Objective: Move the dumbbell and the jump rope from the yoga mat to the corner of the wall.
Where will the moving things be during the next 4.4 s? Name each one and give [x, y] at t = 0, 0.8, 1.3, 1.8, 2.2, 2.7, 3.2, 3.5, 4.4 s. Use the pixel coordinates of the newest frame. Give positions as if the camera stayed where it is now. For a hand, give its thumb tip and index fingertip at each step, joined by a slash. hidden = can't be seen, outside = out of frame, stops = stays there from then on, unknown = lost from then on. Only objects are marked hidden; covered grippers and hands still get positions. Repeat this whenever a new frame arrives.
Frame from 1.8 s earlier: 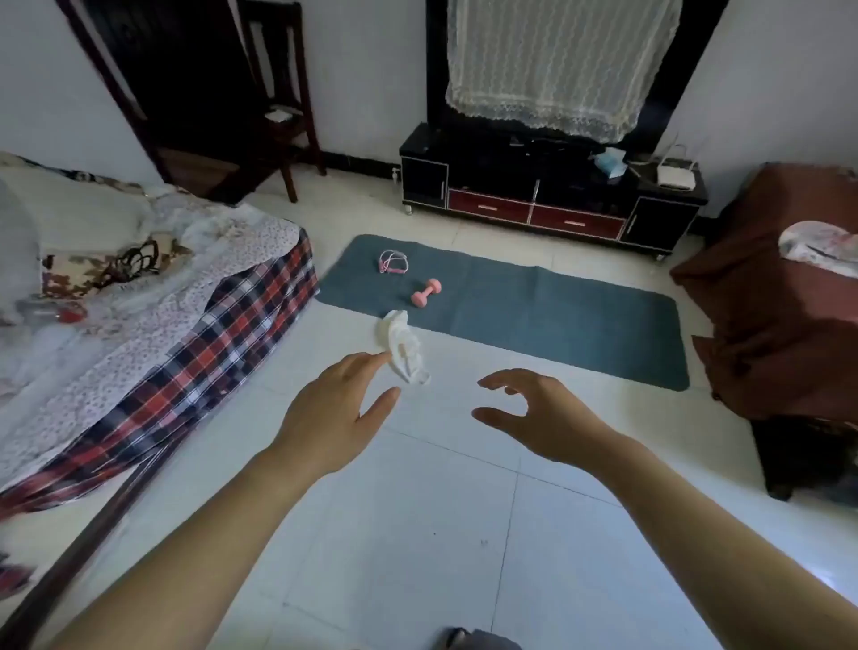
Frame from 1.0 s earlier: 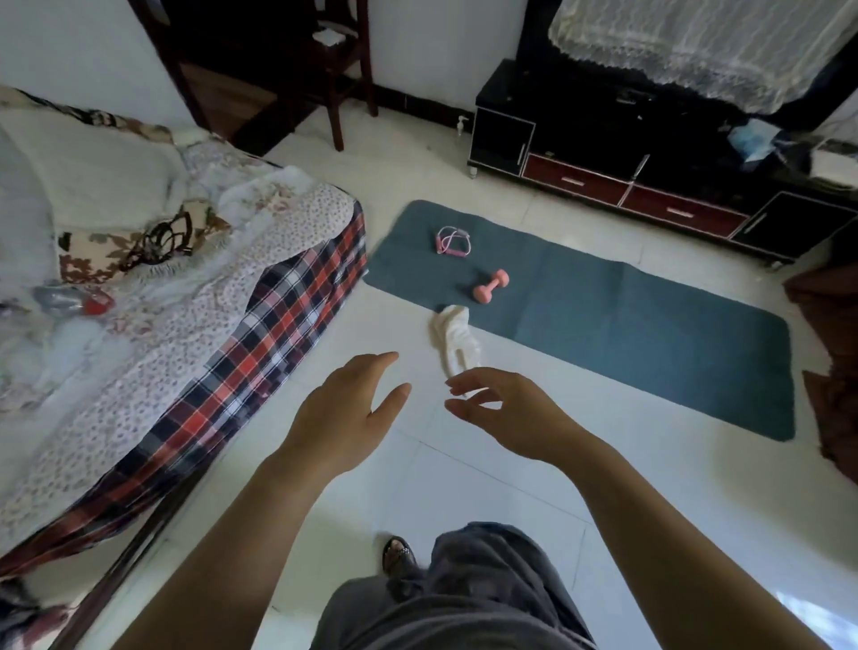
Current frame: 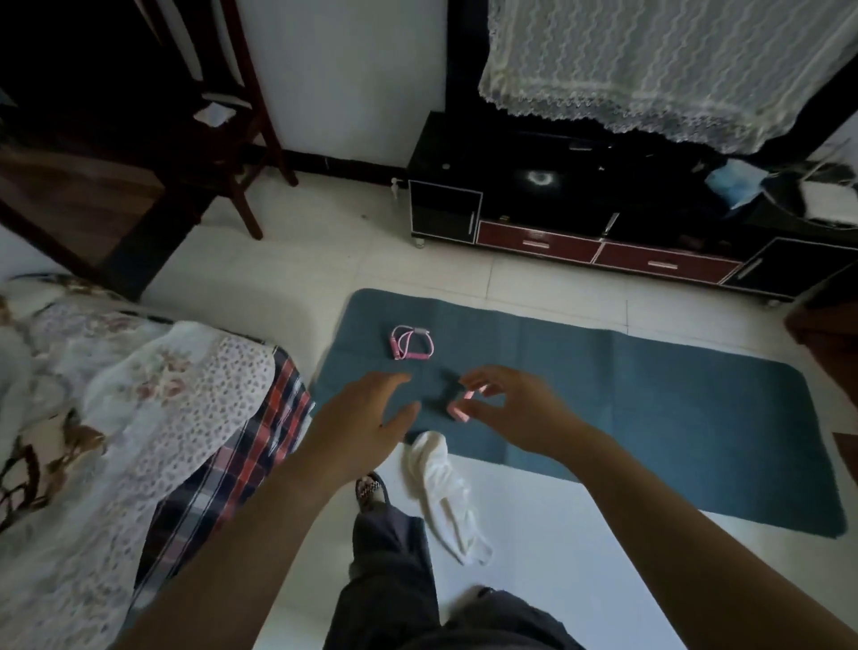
left hand: [418, 401]/[411, 367] [436, 298]/[429, 295] [457, 378]/[454, 371] [460, 398]/[455, 391] [459, 401]/[452, 393] [467, 413]/[459, 399] [463, 410]/[448, 392] stops
right hand: [457, 402]/[460, 383] [479, 318]/[483, 312] [475, 376]/[473, 368] [483, 394]/[463, 374] [475, 390]/[466, 378] [475, 392]/[468, 374] [481, 407]/[477, 380] stops

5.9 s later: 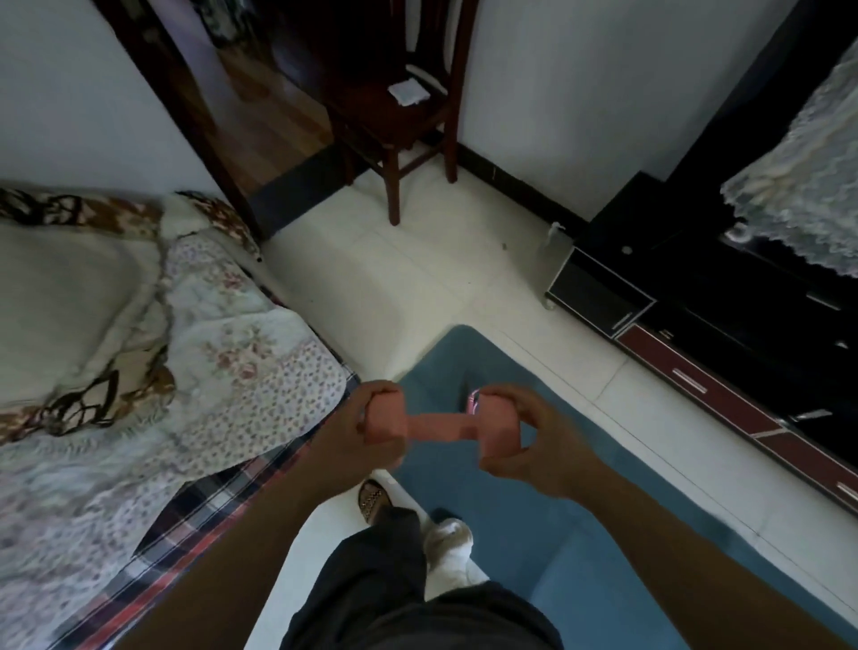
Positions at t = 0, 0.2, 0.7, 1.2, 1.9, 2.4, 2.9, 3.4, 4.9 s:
pink dumbbell: [441, 426] [370, 349] [340, 227] [393, 69] [448, 50] [471, 164] [470, 206] stops
left hand: [406, 446]/[404, 390] [337, 350]/[330, 311] [311, 221]/[304, 190] [373, 53]/[369, 32] [435, 32]/[447, 20] [464, 150]/[468, 148] [464, 197]/[466, 192] [462, 201]/[466, 188] [477, 205]/[484, 200]
right hand: [483, 465]/[485, 390] [401, 381]/[405, 313] [357, 233]/[363, 193] [408, 67]/[414, 38] [449, 47]/[470, 32] [472, 167]/[486, 156] [472, 210]/[483, 200] [470, 212]/[482, 200] [482, 220]/[490, 221]

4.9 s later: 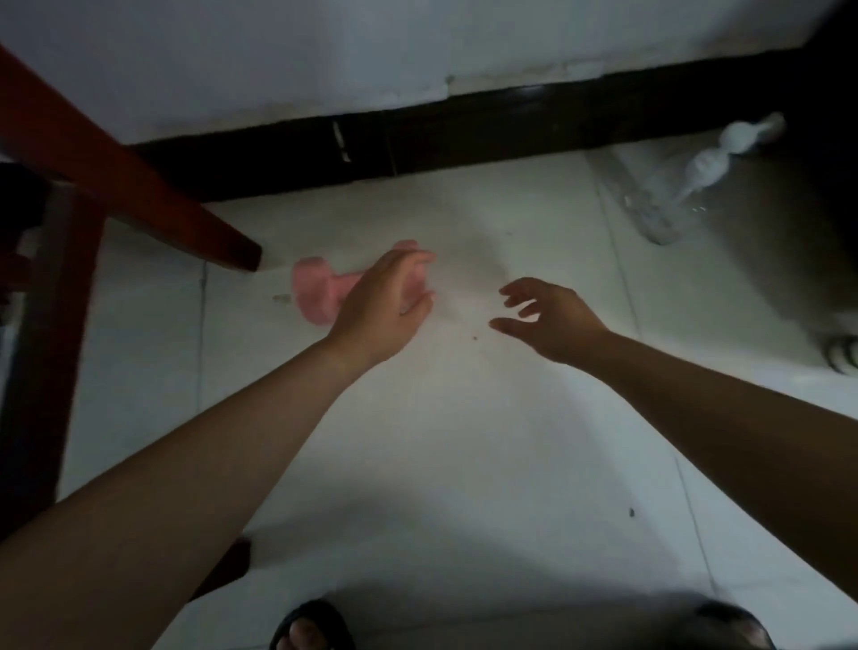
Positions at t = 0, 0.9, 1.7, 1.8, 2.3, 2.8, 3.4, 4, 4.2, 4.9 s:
pink jump rope: outside outside outside outside outside outside outside [780, 561] [644, 459] [422, 321]
left hand: [433, 294]/[431, 257] [675, 440]/[679, 407] outside outside outside outside outside [726, 451]/[726, 373] [629, 394]/[664, 335] [427, 269]/[424, 223]
right hand: [487, 321]/[498, 294] [783, 620]/[783, 571] outside outside outside outside outside [789, 490]/[779, 464] [673, 417]/[662, 380] [563, 383]/[577, 335]

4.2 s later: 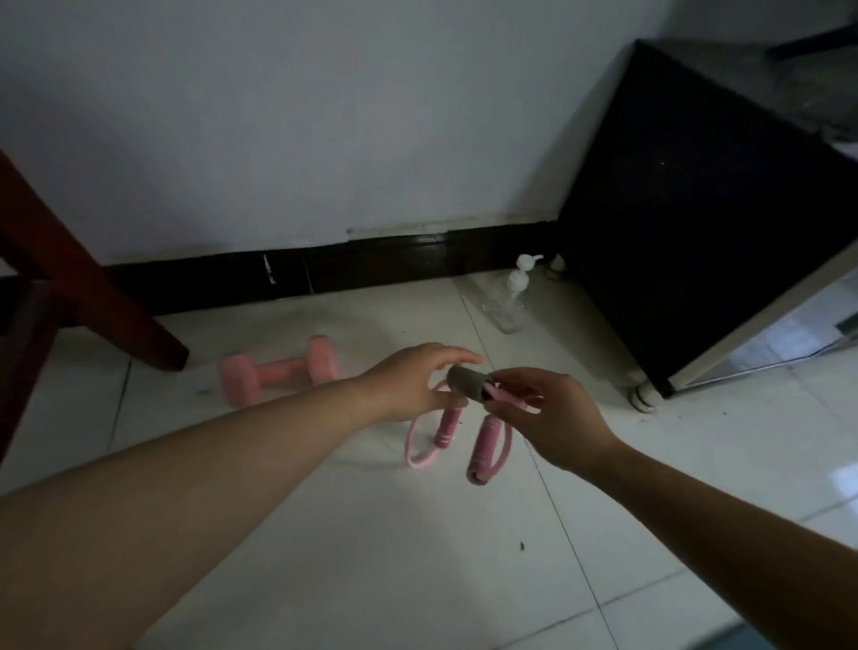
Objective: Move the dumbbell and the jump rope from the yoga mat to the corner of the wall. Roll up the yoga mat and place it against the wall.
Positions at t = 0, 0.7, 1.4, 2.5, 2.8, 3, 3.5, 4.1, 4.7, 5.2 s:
pink jump rope: [465, 421] [324, 367] [372, 370] hidden hidden hidden hidden hidden hidden hidden
left hand: [467, 400]/[483, 361] [329, 337]/[327, 308] [599, 453]/[602, 442] outside outside outside outside outside outside outside
right hand: [490, 405]/[482, 385] [429, 404]/[437, 374] [739, 615]/[733, 574] outside outside outside outside outside outside outside

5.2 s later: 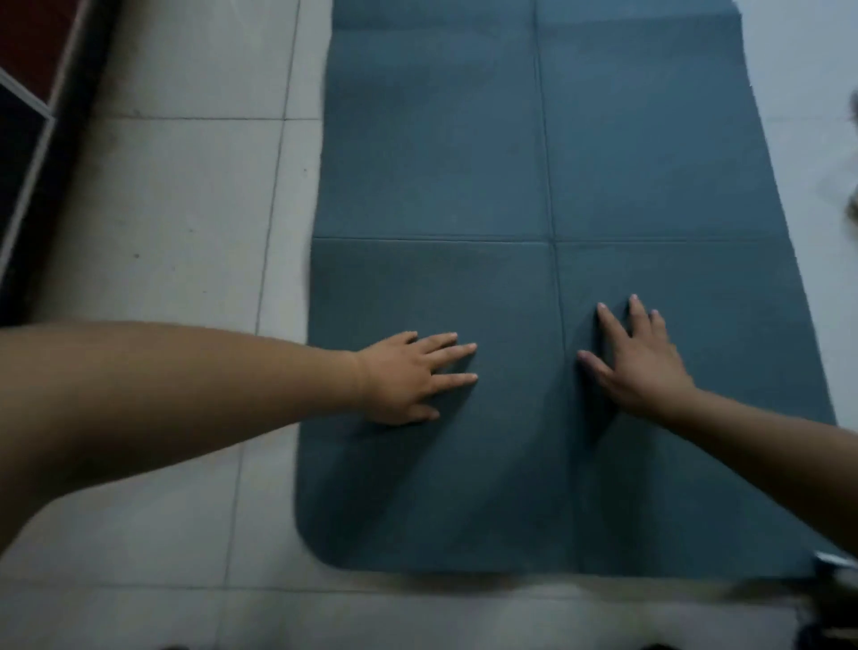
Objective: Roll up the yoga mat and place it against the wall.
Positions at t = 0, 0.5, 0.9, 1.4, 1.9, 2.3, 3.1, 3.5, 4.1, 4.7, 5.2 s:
blue and green yoga mat: [547, 188] [547, 188] [547, 188] [550, 218] [533, 82] [539, 91] [544, 130] [540, 119] [540, 121] [537, 93] [516, 120]
left hand: [443, 409]/[480, 369] [382, 475]/[405, 417] [387, 504]/[428, 455] [424, 504]/[448, 438] [400, 356]/[403, 333] [439, 268]/[431, 219] [467, 340]/[478, 263] [448, 349]/[455, 278] [455, 363]/[472, 287] [448, 346]/[471, 296] [397, 404]/[428, 361]
right hand: [580, 350]/[603, 303] [482, 470]/[528, 411] [460, 568]/[494, 501] [495, 562]/[501, 549] [492, 346]/[497, 317] [521, 344]/[523, 289] [562, 400]/[582, 330] [531, 366]/[542, 290] [555, 366]/[556, 281] [580, 359]/[575, 308] [554, 422]/[535, 361]

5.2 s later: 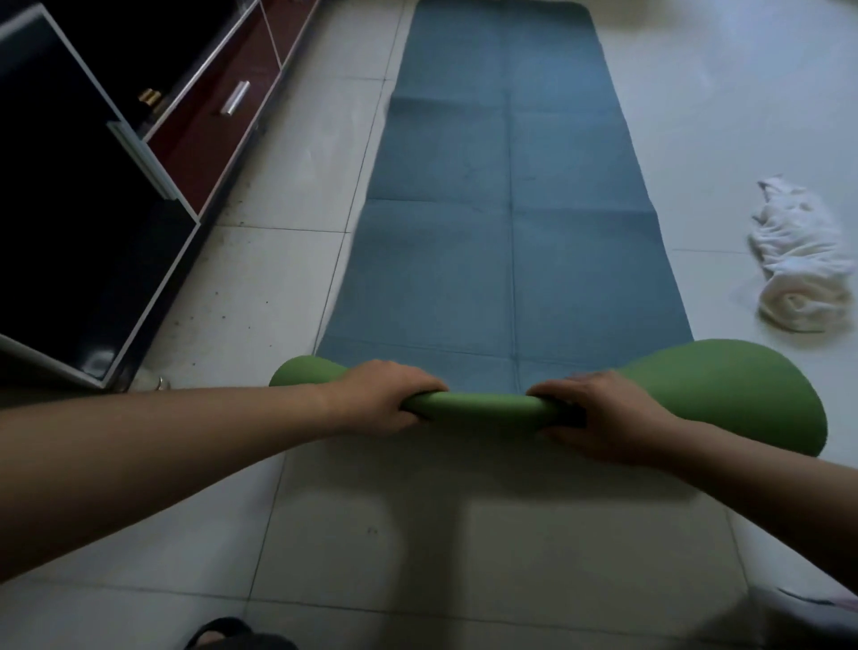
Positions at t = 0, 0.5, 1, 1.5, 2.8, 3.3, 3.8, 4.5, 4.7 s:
blue and green yoga mat: [511, 241] [508, 238] [509, 234] [507, 233] [545, 203] [532, 199] [501, 181] [502, 170] [513, 167]
left hand: [427, 415]/[449, 389] [442, 364]/[455, 330] [441, 327]/[454, 301] [446, 370]/[458, 293] [466, 333]/[457, 282] [459, 298]/[458, 245] [457, 265]/[456, 234] [452, 272]/[452, 236] [459, 277]/[453, 238]
right hand: [538, 429]/[525, 388] [528, 378]/[523, 341] [514, 390]/[519, 312] [513, 363]/[518, 293] [544, 313]/[557, 296] [527, 274]/[529, 239] [507, 275]/[517, 230] [502, 246]/[507, 215] [494, 251]/[496, 220]

